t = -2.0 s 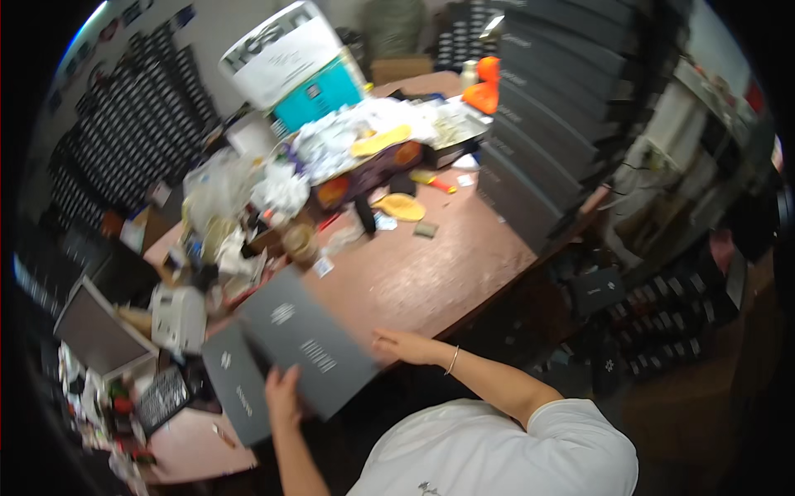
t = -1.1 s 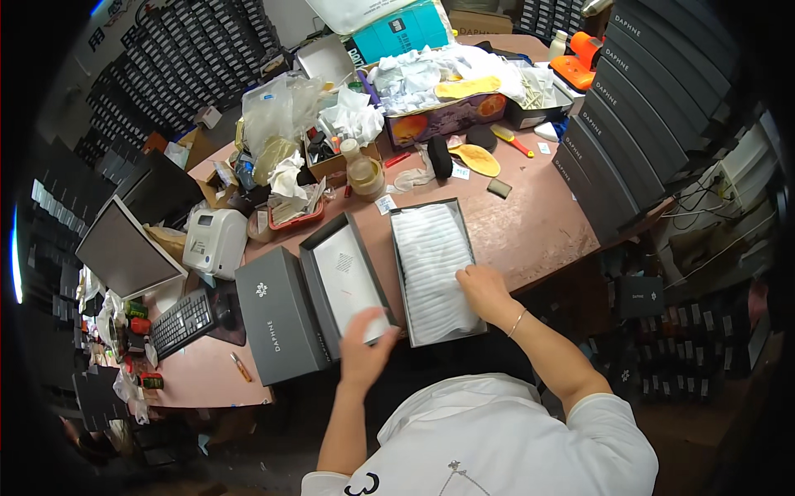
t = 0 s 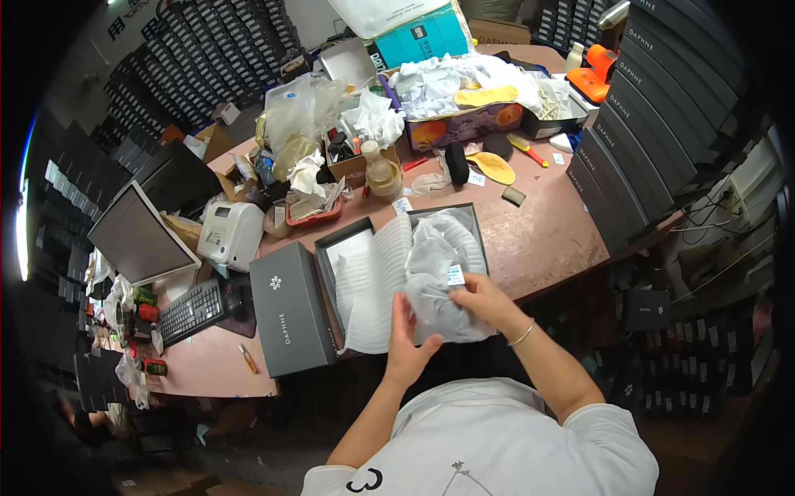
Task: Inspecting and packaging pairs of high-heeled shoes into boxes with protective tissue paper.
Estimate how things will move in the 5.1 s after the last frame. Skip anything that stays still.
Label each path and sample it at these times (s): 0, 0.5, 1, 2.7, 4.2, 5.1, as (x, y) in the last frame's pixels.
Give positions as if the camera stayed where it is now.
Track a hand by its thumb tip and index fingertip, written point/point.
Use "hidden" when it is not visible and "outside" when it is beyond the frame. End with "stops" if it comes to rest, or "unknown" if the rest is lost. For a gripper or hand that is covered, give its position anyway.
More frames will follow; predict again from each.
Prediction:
black slingback high heel: (437, 291) (405, 270) (394, 261) (404, 328) stops
translucent white shoe bag: (437, 280) (408, 270) (386, 290) (334, 282) stops
white molded toe insert: hidden hidden hidden hidden (395, 304) (435, 236)
left hand: (439, 331)/(399, 295) (407, 309)/(395, 296) (347, 304)/(361, 293) (367, 314)/(407, 304) (367, 318)/(403, 308) (355, 289)/(373, 286)
right hand: (450, 296)/(443, 287) (435, 291)/(432, 299) (383, 360)/(373, 339) (401, 317)/(394, 293) (410, 317)/(411, 314) (366, 329)/(378, 323)

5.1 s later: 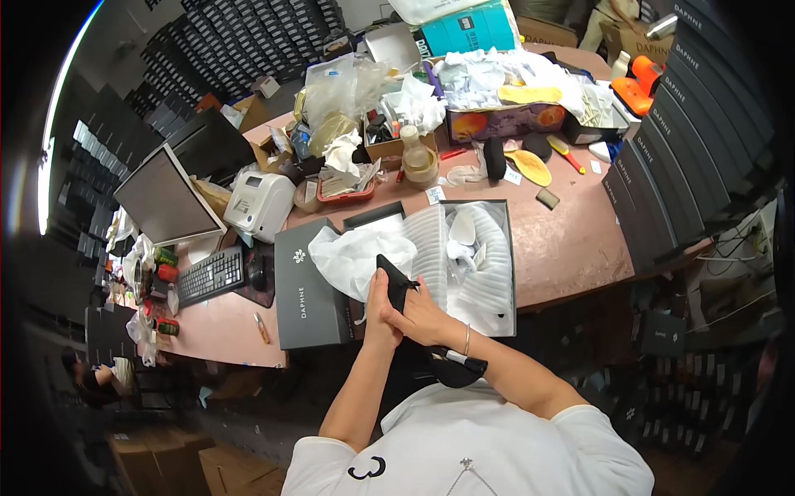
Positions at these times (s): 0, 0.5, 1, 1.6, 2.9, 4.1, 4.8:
black slingback high heel: (421, 320) (439, 326) (445, 328) (389, 312) (400, 310) (414, 299) (392, 285)
white molded toe insert: (463, 228) (463, 228) (459, 226) (406, 312) (400, 295) (406, 276) (371, 260)
crumpled tissue wad: (460, 253) (460, 253) (460, 253) (460, 253) (453, 258) (406, 283) (372, 264)
left hand: (376, 272)/(395, 272) (380, 276)/(403, 278) (407, 317)/(452, 318) (378, 301)/(416, 292) (385, 303)/(422, 305) (389, 284)/(424, 296) (473, 270)/(453, 258)
right hand: (382, 314)/(395, 309) (392, 318)/(398, 318) (468, 233)/(470, 215) (423, 327)/(416, 313) (456, 254)/(455, 247) (423, 292)/(425, 249) (525, 271)/(522, 261)

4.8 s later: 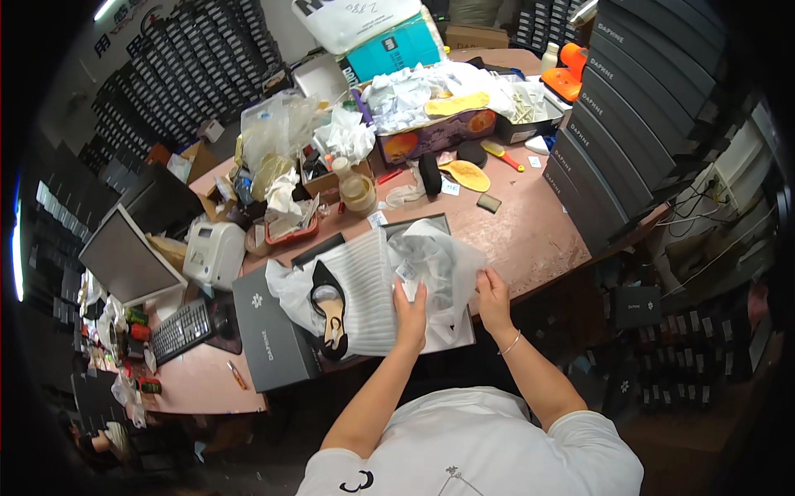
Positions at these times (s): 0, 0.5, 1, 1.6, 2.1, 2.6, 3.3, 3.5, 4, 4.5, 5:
ribbed white foam sheet: (379, 291) (377, 294) (369, 293) (439, 282) (362, 281) stops
black slingback high heel: hidden hidden (429, 278) (381, 291) (384, 333) (360, 306) (428, 272) (473, 240) (400, 346) (375, 331) (359, 324)
translucent white shoe bag: hidden hidden (423, 260) (368, 277) (358, 312) (345, 296) (361, 233) (382, 217) (415, 263) stops
crumpled tissue wad: hidden hidden hidden hidden hidden hidden hidden (478, 262) (435, 331) (371, 320) (408, 304)
left hand: (424, 287)/(403, 279) (458, 336)/(459, 311) (402, 284)/(417, 277) (360, 280)/(375, 273) (372, 322)/(378, 308) (353, 304)/(362, 294) (218, 216)/(245, 202) (322, 265)/(341, 263) (382, 300)/(418, 323) (346, 336)/(386, 333) (327, 320)/(366, 321)
right hand: (474, 278)/(469, 269) (416, 265)/(413, 248) (429, 224)/(428, 204) (457, 262)/(457, 247) (403, 307)/(406, 301) (399, 353)/(390, 318) (451, 317)/(449, 267) (468, 279)/(474, 252) (460, 334)/(418, 308) (373, 339)/(373, 308) (413, 312)/(415, 294)

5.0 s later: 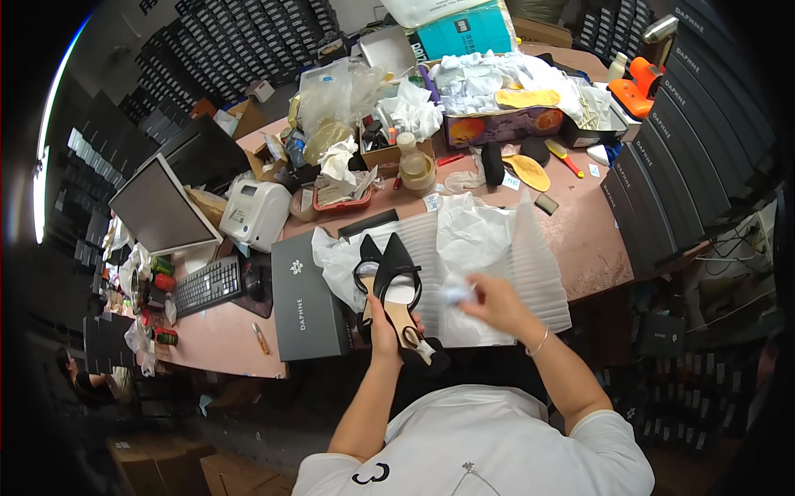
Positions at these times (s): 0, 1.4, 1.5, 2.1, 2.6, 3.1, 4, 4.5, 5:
black slingback high heel: (405, 305) (411, 302) (430, 300) (429, 322) (438, 325) (415, 361) (439, 315) (424, 328) (423, 328)
crumpled tissue wad: (457, 293) (472, 278) stops
left hand: (372, 296)/(412, 302) (377, 296)/(410, 285) (396, 305)/(423, 292) (388, 288)/(398, 276) (391, 290)/(401, 280) (376, 327)/(414, 324) (408, 323)/(433, 308) (395, 320)/(431, 320) (409, 314)/(429, 321)
right hand: (462, 302)/(467, 284) (429, 309)/(428, 283) (405, 312)/(402, 292) (396, 319)/(402, 315) (403, 325)/(410, 320) (448, 311)/(439, 309) (431, 324)/(433, 316) (488, 264)/(485, 253) (461, 304)/(465, 298)

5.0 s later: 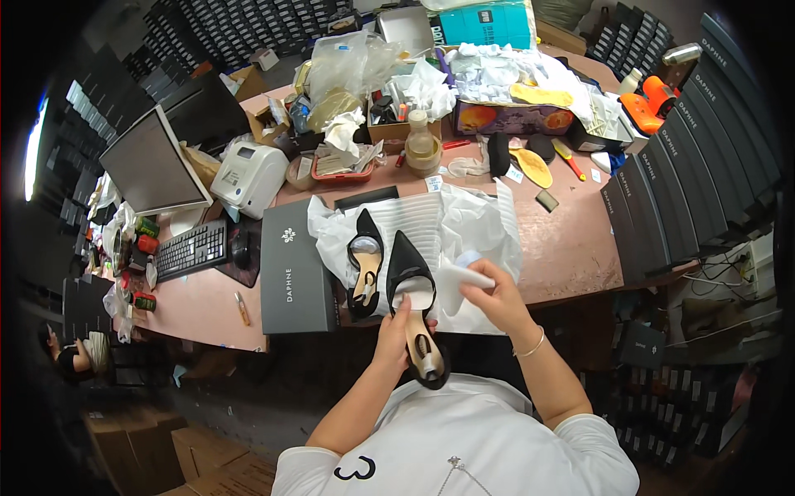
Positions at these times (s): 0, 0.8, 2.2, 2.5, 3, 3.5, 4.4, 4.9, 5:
black slingback high heel: (365, 263) (365, 263) (390, 253) (368, 208) (395, 311) (406, 312) (385, 277) (402, 252) (402, 252)
black slingback high heel: (416, 310) (406, 305) (466, 274) (489, 227) (440, 305) (451, 311) (471, 295) (429, 316) (433, 311)
white molded toe insert: (364, 244) (364, 244) (383, 235) hidden hidden hidden hidden hidden hidden
white molded toe insert: (414, 291) (404, 287) (472, 256) hidden hidden hidden hidden hidden hidden
crumpled tissue wad: (365, 248) (365, 248) (382, 240) hidden hidden hidden hidden hidden hidden
left hand: (404, 294)/(423, 304) (390, 296)/(411, 298) (382, 274)/(395, 262) (384, 231)/(385, 224) (397, 309)/(415, 296) (408, 287)/(427, 284) (394, 258)/(387, 268) (395, 339)/(420, 317) (404, 325)/(432, 311)
right hand: (461, 288)/(466, 283) (456, 285)/(455, 262) (466, 290)/(451, 274) (482, 262)/(481, 248) (451, 300)/(430, 294) (462, 293)/(440, 285) (479, 294)/(463, 278) (502, 293)/(451, 295) (495, 338)/(449, 316)

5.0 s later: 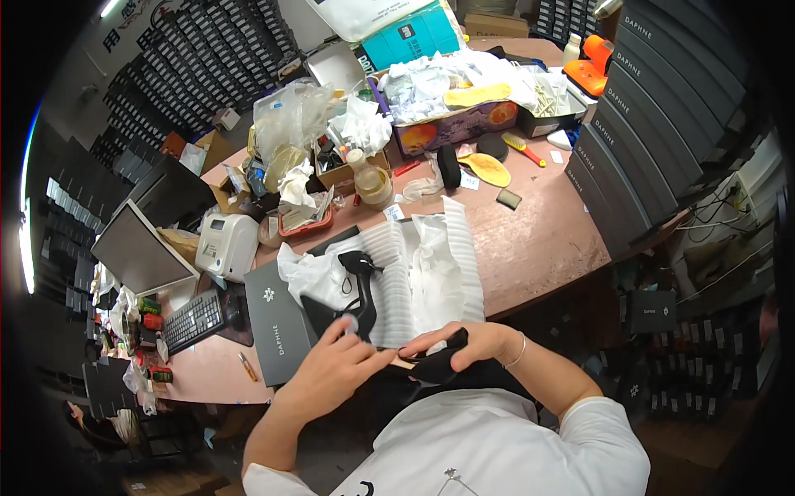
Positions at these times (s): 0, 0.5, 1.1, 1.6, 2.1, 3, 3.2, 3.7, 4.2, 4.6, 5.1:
ribbed white foam sheet: (391, 279) (391, 279) (391, 279) (391, 279) (391, 279) (391, 279) (391, 279) (391, 279) (414, 286) (388, 297) (458, 273)
black slingback high heel: (391, 347) (505, 270) (543, 267) (480, 286) (445, 318) (406, 300) (523, 285) (412, 288) (450, 264) (430, 275) hidden
translucent white shoe bag: (436, 270) (437, 286) (418, 140) (409, 271) (442, 303) (393, 294) (512, 290) (411, 284) (449, 260) (431, 271) hidden
left hand: (370, 365)/(391, 348) (427, 243)/(419, 234) (391, 166)/(376, 173) (354, 286)/(357, 256) (469, 402)/(505, 386) (407, 362)/(382, 332) (431, 333)/(408, 307) (452, 382)/(457, 377) (442, 329)/(439, 323) (435, 327)/(417, 306) (471, 301)/(466, 298)
right hand: (453, 362)/(411, 347) (530, 298)/(512, 284) (607, 338)/(566, 315) (532, 281)/(495, 281) (454, 307)/(432, 280) (459, 313)/(420, 290) (523, 304)/(515, 273) (423, 321)/(421, 298) (445, 313)/(449, 291) (433, 320)/(442, 297) (491, 270)/(489, 240)

